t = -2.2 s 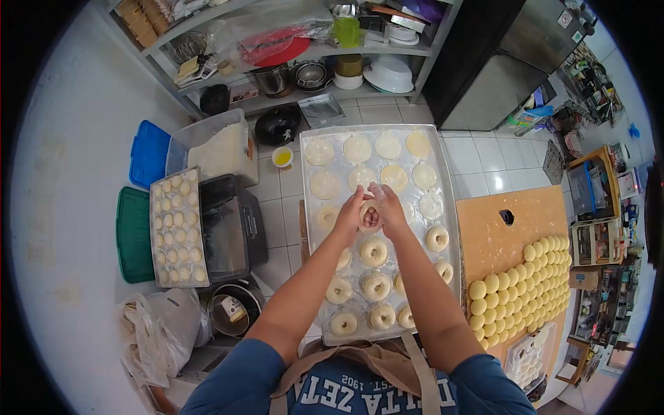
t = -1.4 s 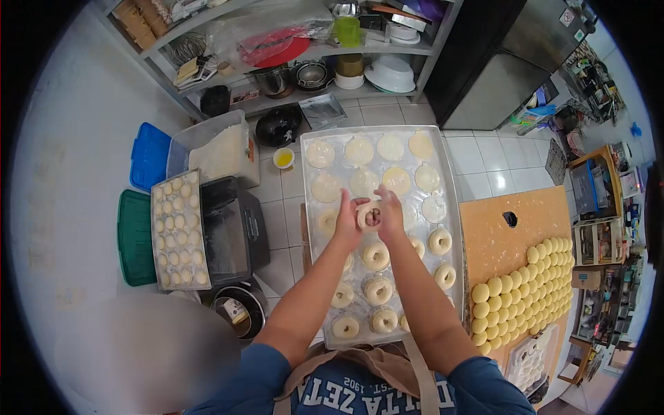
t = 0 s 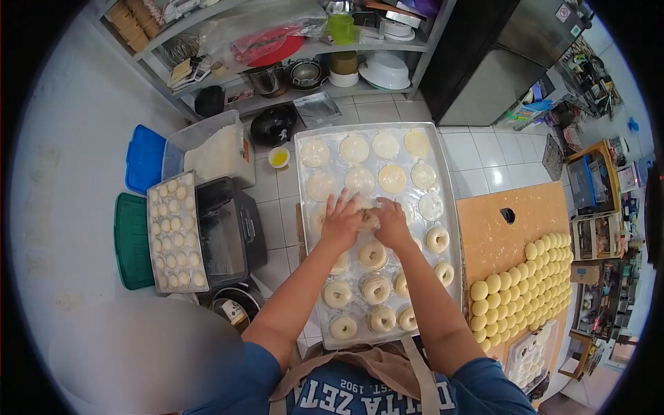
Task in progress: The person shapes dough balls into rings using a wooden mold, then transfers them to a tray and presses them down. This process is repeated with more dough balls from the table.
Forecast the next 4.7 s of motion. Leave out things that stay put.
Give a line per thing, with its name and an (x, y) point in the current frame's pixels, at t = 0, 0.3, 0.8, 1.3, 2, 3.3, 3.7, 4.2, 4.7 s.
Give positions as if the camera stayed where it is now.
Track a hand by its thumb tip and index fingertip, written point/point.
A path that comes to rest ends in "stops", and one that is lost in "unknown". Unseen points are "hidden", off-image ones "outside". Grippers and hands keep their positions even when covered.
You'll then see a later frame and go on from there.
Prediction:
pale dough ring: (366, 219) (366, 217) (370, 218) (392, 238) (423, 267) stops
floured dough piece: hidden hidden hidden hidden (533, 363) (490, 391) stops
small round dough press: hidden hidden hidden (490, 409) (490, 409) (490, 409) (494, 410) (492, 394) (497, 393)
left hand: (356, 229)/(363, 215) (356, 229)/(363, 219) (376, 246)/(369, 210) (401, 250)/(401, 216) (489, 365)/(509, 350) (480, 385)/(500, 378) stops
right hand: (377, 228)/(371, 212) (374, 232)/(370, 218) (401, 228)/(405, 211) (509, 328)/(520, 321) (533, 366)/(538, 360) (494, 401)/(501, 393) outside/(498, 410) (493, 398)/(494, 393) (498, 399)/(499, 394)

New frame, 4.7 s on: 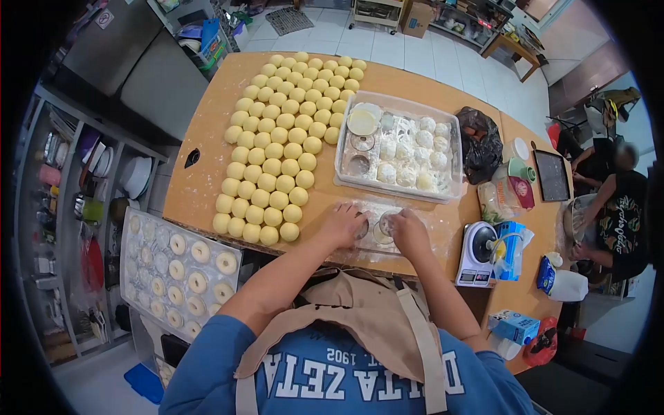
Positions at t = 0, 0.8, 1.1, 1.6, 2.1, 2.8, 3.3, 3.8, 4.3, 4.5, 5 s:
small round dough press: (391, 224) (383, 232) (385, 232) (384, 232) (383, 231) (393, 228) (383, 231) (419, 220) (445, 229) stops
right hand: (395, 229)/(389, 225) (389, 235)/(384, 232) (392, 233)/(385, 227) (392, 235)/(386, 233) (389, 235)/(382, 231) (400, 228)/(395, 223) (388, 233)/(384, 232) (424, 225)/(419, 217) (405, 237)/(400, 226) (396, 240)/(392, 228) (388, 235)/(389, 228)

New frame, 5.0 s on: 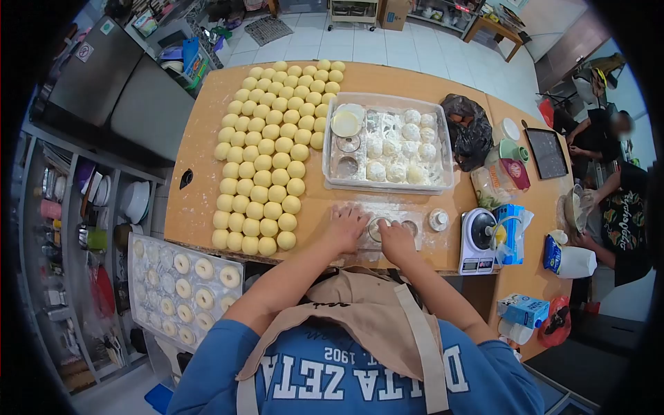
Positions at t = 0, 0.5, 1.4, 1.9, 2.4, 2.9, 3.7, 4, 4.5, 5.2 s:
floured dough piece: (378, 229) (385, 232) (429, 202) (396, 198) (390, 187) (394, 197) (374, 204) (309, 211) (188, 274) (157, 306)
three-hole wooden mold: (379, 228) (368, 208) (363, 231) (369, 229) (369, 229) (369, 229) (369, 229) (369, 229) (369, 229) hidden
left hand: (354, 249)/(367, 214) (340, 250)/(333, 209) (339, 262)/(337, 226) (394, 205)/(386, 188) (385, 195)/(373, 185) (377, 186)/(380, 178) (338, 182)/(362, 186) (274, 204)/(301, 199) (173, 272)/(189, 261) (145, 300)/(160, 290)
right hand: (383, 233)/(383, 226) (425, 206)/(422, 200) (427, 207)/(432, 197) (392, 202)/(397, 187) (393, 195)/(404, 180) (390, 194)/(402, 165) (373, 202)/(373, 181) (308, 198)/(310, 187) (180, 252)/(185, 252) (149, 294)/(156, 292)

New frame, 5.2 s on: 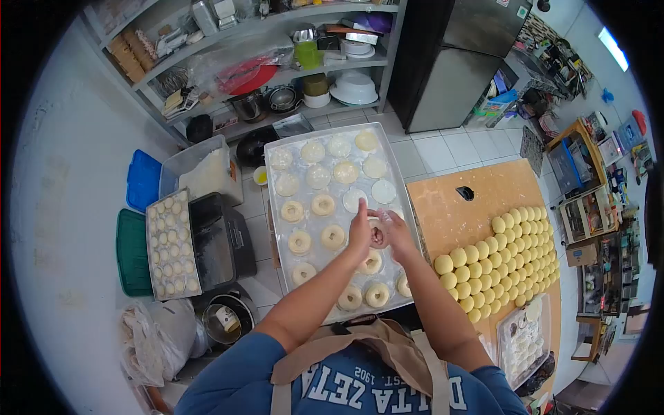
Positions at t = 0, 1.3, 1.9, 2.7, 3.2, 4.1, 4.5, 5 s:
floured dough piece: (378, 233) (373, 211) (372, 207) (359, 205) (356, 199) (357, 201) (356, 198) (355, 192)
left hand: (361, 201)/(379, 219) (356, 186)/(375, 201) (355, 183)/(371, 196) (344, 181)/(354, 192) (344, 175)/(349, 186) (350, 211)/(353, 201) (345, 197)/(339, 178) (333, 179)/(350, 184)
right hand: (380, 212)/(376, 215) (383, 189)/(376, 195) (381, 186)/(371, 196) (360, 181)/(357, 189) (360, 182)/(361, 188) (367, 204)/(357, 195) (366, 200)/(365, 186) (355, 192)/(359, 176)

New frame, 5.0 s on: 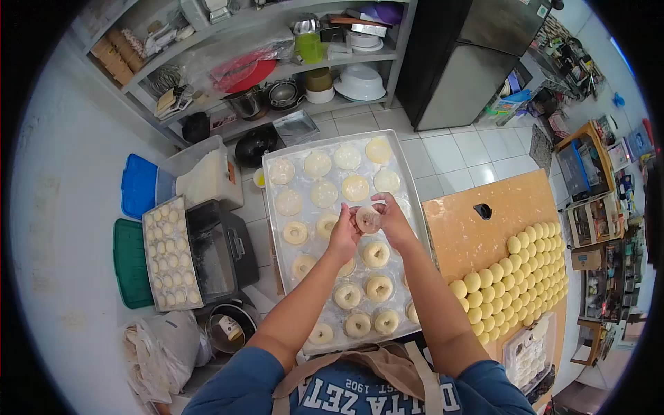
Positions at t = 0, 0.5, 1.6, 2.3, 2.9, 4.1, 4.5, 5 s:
floured dough piece: (367, 219) (381, 224) (379, 224) (378, 221) (366, 221) stops
left hand: (342, 204)/(362, 208) (359, 202)/(377, 213) (358, 191)/(379, 205) (358, 189)/(379, 202) (351, 195)/(355, 203) (376, 239)/(370, 209) (379, 244)/(376, 211) (405, 294)/(405, 260)
right hand: (367, 220)/(372, 199) (381, 200)/(380, 205) (381, 196)/(379, 199) (387, 192)/(380, 196) (371, 203)/(375, 205) (392, 218)/(387, 208) (469, 255)/(473, 243) (520, 377)/(527, 375)

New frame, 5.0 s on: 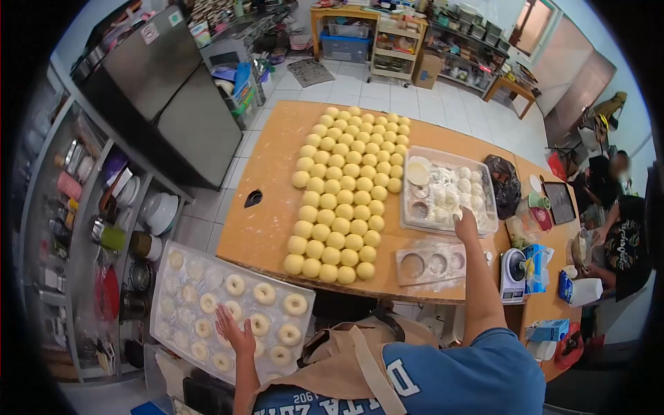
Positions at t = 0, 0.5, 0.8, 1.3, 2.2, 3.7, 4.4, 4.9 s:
floured dough piece: hidden (455, 203) (461, 200) (445, 261) (442, 263) hidden hidden hidden
small round dough press: (484, 258) (484, 258) (484, 258) (484, 258) (444, 262) stops
left hand: (249, 318)/(221, 305) (375, 280)/(356, 259) (424, 283)/(426, 250) (420, 281)/(432, 250) (417, 275)/(431, 249) stops
right hand: (455, 217)/(460, 205) (462, 206)/(456, 197) (464, 203)/(462, 191) (455, 258)/(454, 246) (451, 262)/(445, 258) stops

